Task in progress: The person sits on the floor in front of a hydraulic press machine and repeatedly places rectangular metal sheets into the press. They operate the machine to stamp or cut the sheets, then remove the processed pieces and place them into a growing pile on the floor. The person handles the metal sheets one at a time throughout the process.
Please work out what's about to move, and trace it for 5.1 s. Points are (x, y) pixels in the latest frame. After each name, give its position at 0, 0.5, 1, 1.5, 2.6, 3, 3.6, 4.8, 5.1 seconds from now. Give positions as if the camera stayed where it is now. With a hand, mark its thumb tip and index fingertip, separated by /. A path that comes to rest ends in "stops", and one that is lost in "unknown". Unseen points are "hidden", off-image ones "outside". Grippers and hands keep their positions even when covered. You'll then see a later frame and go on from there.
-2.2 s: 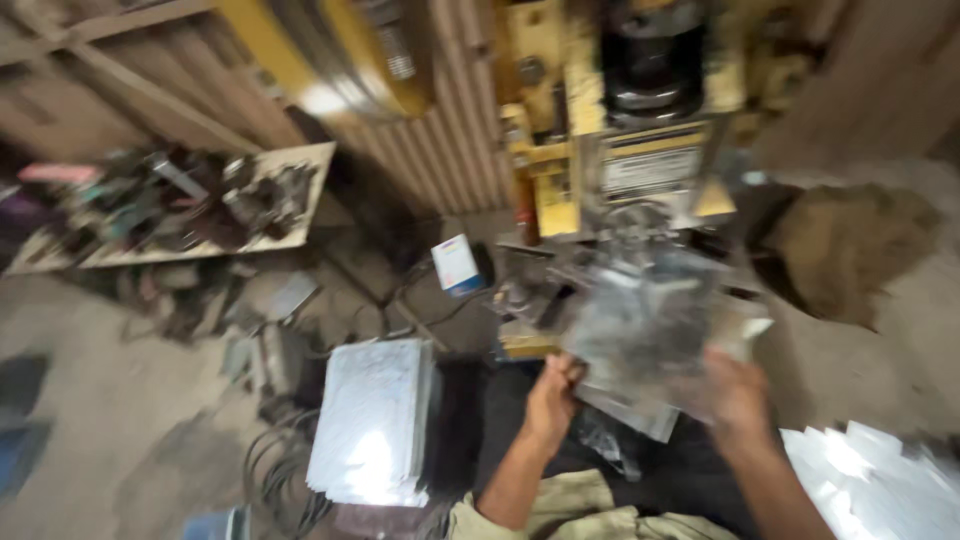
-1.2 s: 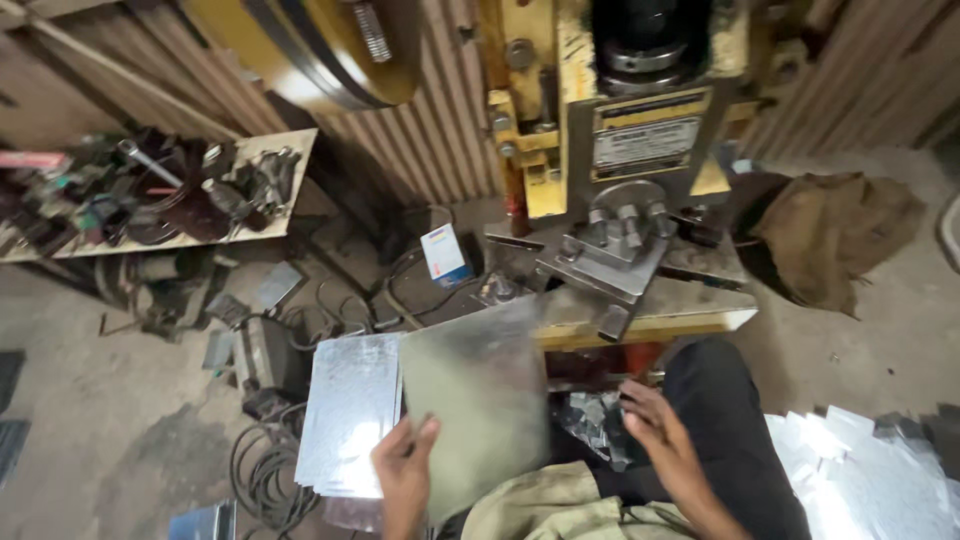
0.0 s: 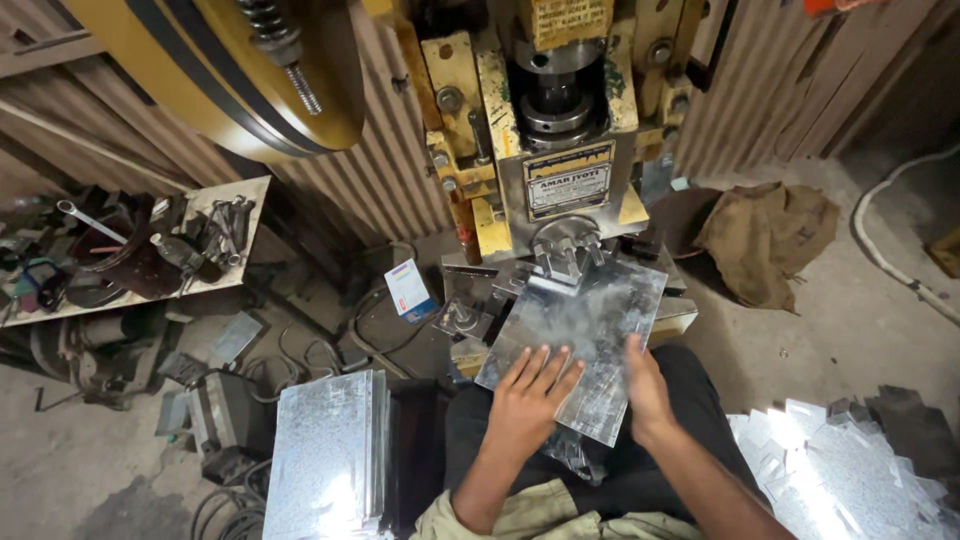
galvanized metal sheet: (578, 342) (570, 387) (570, 348) (597, 379) (565, 377) (570, 354) (611, 355) hidden hidden
galvanized metal sheet: (322, 455) (322, 455) (322, 455) (322, 455) (322, 455) (322, 455) (322, 455) (516, 447) (613, 409)
left hand: (552, 394)/(579, 364) (565, 457)/(545, 412) (564, 387)/(552, 364) (547, 518)/(582, 504) (538, 443)/(524, 412) (557, 410)/(555, 394) (539, 376)/(553, 361) (461, 452)/(462, 434) (541, 379)/(519, 338)
right hand: (636, 341)/(608, 337) (629, 398)/(629, 374) (664, 333)/(653, 315) (623, 419)/(634, 397) (618, 413)/(614, 397) (616, 351)/(613, 337) (671, 352)/(670, 334) (627, 454)/(621, 421) (645, 433)/(651, 407)

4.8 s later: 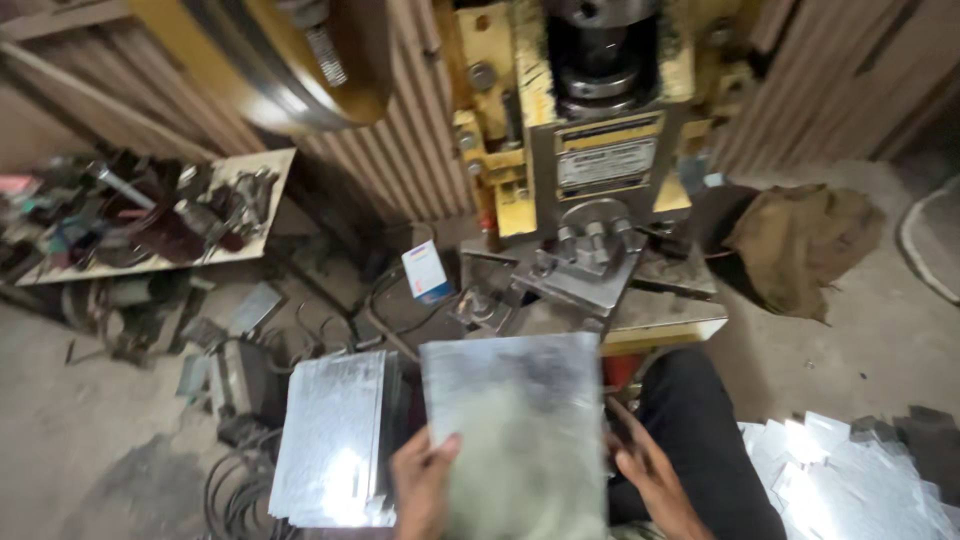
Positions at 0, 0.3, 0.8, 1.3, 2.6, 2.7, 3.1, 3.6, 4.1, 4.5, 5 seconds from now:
galvanized metal sheet: (514, 442) (609, 410) (585, 337) (581, 384) (560, 389) (565, 421) (591, 340) (596, 322) (586, 388) (585, 331) (581, 342)
left hand: (455, 441)/(457, 424) (540, 373)/(520, 330) (556, 425)/(576, 358) (542, 431)/(564, 402) (554, 441)/(549, 396) (528, 475)/(548, 432) (589, 509)/(585, 430) (566, 380)/(592, 352) (551, 458)/(543, 428) (563, 376)/(549, 358) (545, 380)/(553, 362)
right hand: (623, 451)/(618, 418) (642, 431)/(649, 405) (616, 338)/(617, 323) (641, 361)/(617, 355) (630, 370)/(628, 335) (631, 412)/(643, 382) (620, 361)/(620, 343) (633, 330)/(616, 323) (616, 426)/(631, 397) (624, 333)/(628, 315) (627, 345)/(629, 326)

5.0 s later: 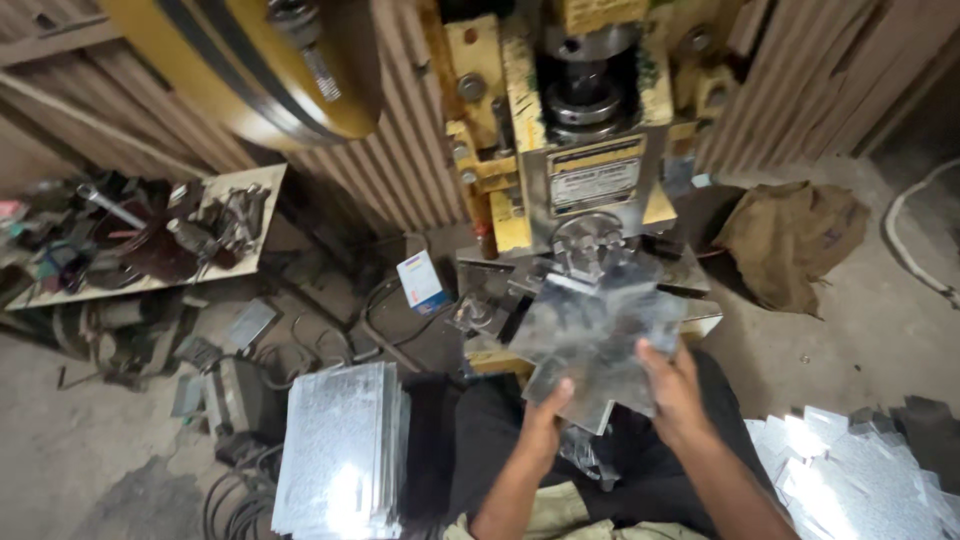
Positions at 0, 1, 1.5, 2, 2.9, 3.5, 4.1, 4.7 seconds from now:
galvanized metal sheet: (336, 447) (333, 459) (599, 403) (627, 328) (592, 398) (599, 344) (635, 380) (626, 324)
left hand: (560, 382)/(568, 364) (383, 494)/(370, 461) (524, 433)/(526, 406) (608, 467)/(616, 390) (558, 461)/(554, 443) (588, 382)/(567, 360) (549, 489)/(587, 454) (570, 394)/(604, 354)
right hand: (644, 347)/(646, 328) (640, 418)/(639, 415) (636, 452)/(638, 426) (640, 352)/(639, 338) (627, 445)/(625, 427) (681, 349)/(651, 339) (644, 430)/(667, 413) (620, 333)/(630, 313)

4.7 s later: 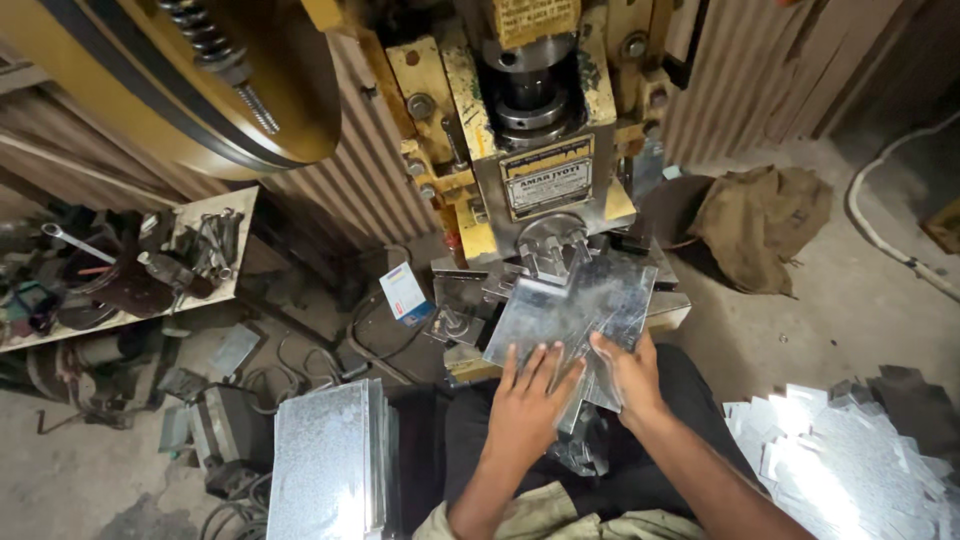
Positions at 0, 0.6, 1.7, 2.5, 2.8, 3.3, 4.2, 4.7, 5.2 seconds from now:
galvanized metal sheet: (573, 327) (581, 396) hidden hidden hidden hidden hidden hidden hidden
galvanized metal sheet: (322, 461) (322, 461) (321, 473) (544, 418) (610, 394) (572, 347) (572, 388) (562, 350) (600, 389)
left hand: (553, 398)/(581, 355) (557, 471)/(554, 437) (373, 436)/(321, 436) (486, 429)/(490, 413) (546, 386)/(509, 336) (552, 407)/(572, 362) (566, 450)/(546, 409) (556, 380)/(538, 359) (545, 529)/(581, 477)
right hand: (597, 332)/(606, 312) (626, 420)/(636, 391) (791, 412)/(782, 409) (642, 447)/(630, 410) (642, 428)/(648, 396) (609, 357)/(611, 336) (627, 397)/(627, 373) (649, 341)/(654, 317) (625, 425)/(641, 406)

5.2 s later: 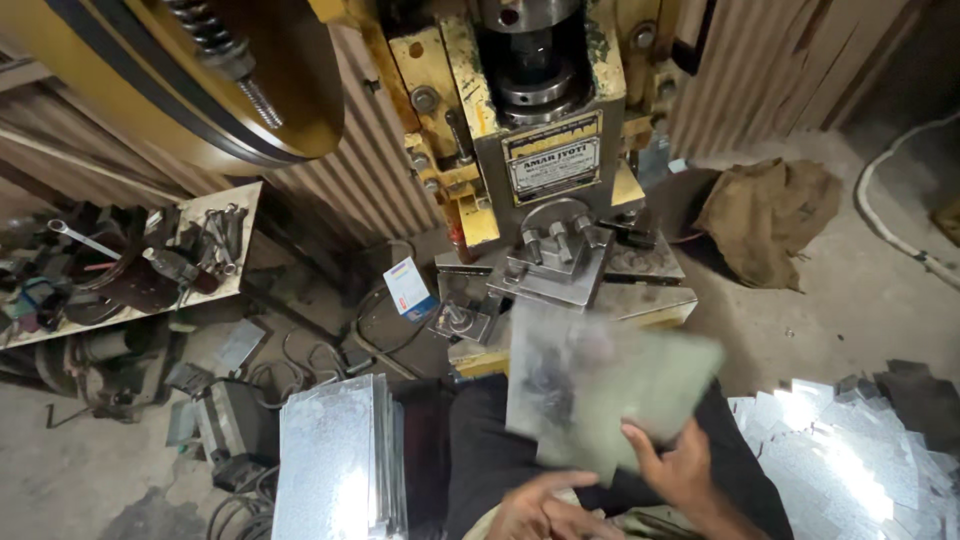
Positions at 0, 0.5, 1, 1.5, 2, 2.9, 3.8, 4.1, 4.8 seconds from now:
galvanized metal sheet: (603, 387) (581, 323) (599, 378) (574, 349) (595, 343) hidden hidden hidden hidden
galvanized metal sheet: (327, 457) (327, 457) (327, 457) (327, 457) (327, 457) (330, 493) (576, 334) (590, 331) (583, 386)
left hand: (546, 528)/(582, 475) (559, 420)/(572, 355) (540, 446)/(541, 410) (562, 407)/(564, 394) (546, 377)/(560, 368) outside/(365, 517) (588, 456)/(573, 373) (561, 384)/(578, 354) (573, 456)/(547, 405)
right hand: (626, 422)/(643, 403) (614, 327)/(615, 311) (643, 388)/(622, 375) (627, 345)/(616, 334) (647, 336)/(642, 327) (684, 403)/(678, 401) (611, 351)/(607, 333) (614, 349)/(610, 333) (629, 405)/(636, 377)

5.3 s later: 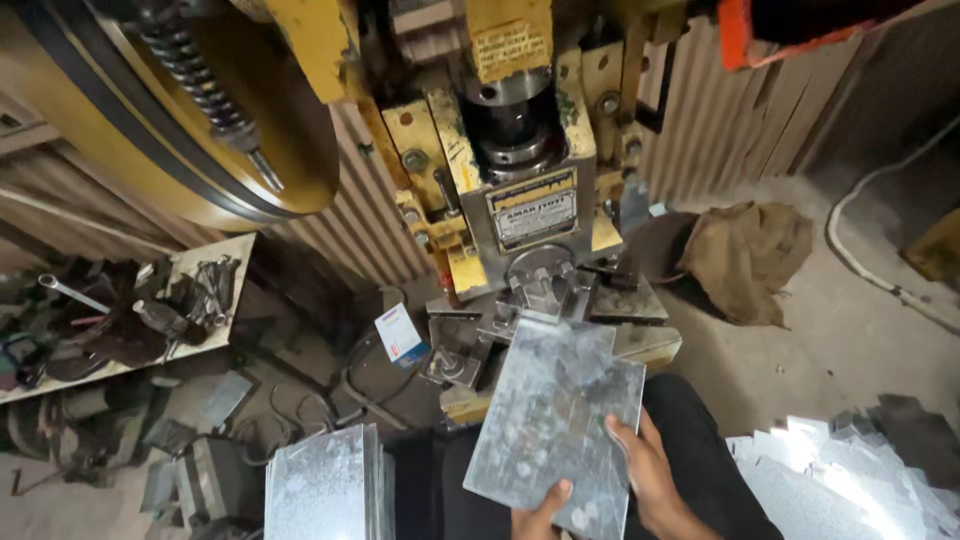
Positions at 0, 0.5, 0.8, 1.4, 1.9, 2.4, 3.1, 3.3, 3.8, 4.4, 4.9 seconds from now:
galvanized metal sheet: (555, 424) (557, 393) (551, 396) (587, 448) (555, 403) (562, 377) (561, 390) (558, 389) (575, 435) (559, 394) (701, 407)
left hand: (564, 482)/(536, 438) (563, 436)/(543, 410) (562, 432)/(539, 409) outside outside/(595, 472) (548, 439)/(564, 398) (544, 437)/(566, 403) (544, 439)/(565, 407) (560, 523)/(548, 488) (558, 440)/(546, 423) (394, 455)/(390, 443)
right hand: (613, 422)/(607, 404) (621, 387)/(605, 377) (637, 402)/(665, 367) (633, 487)/(651, 453) (595, 421)/(598, 400) (598, 384)/(603, 364) (605, 382)/(603, 363) (635, 386)/(605, 374) (623, 471)/(619, 455) (615, 387)/(611, 373) (754, 417)/(755, 411)

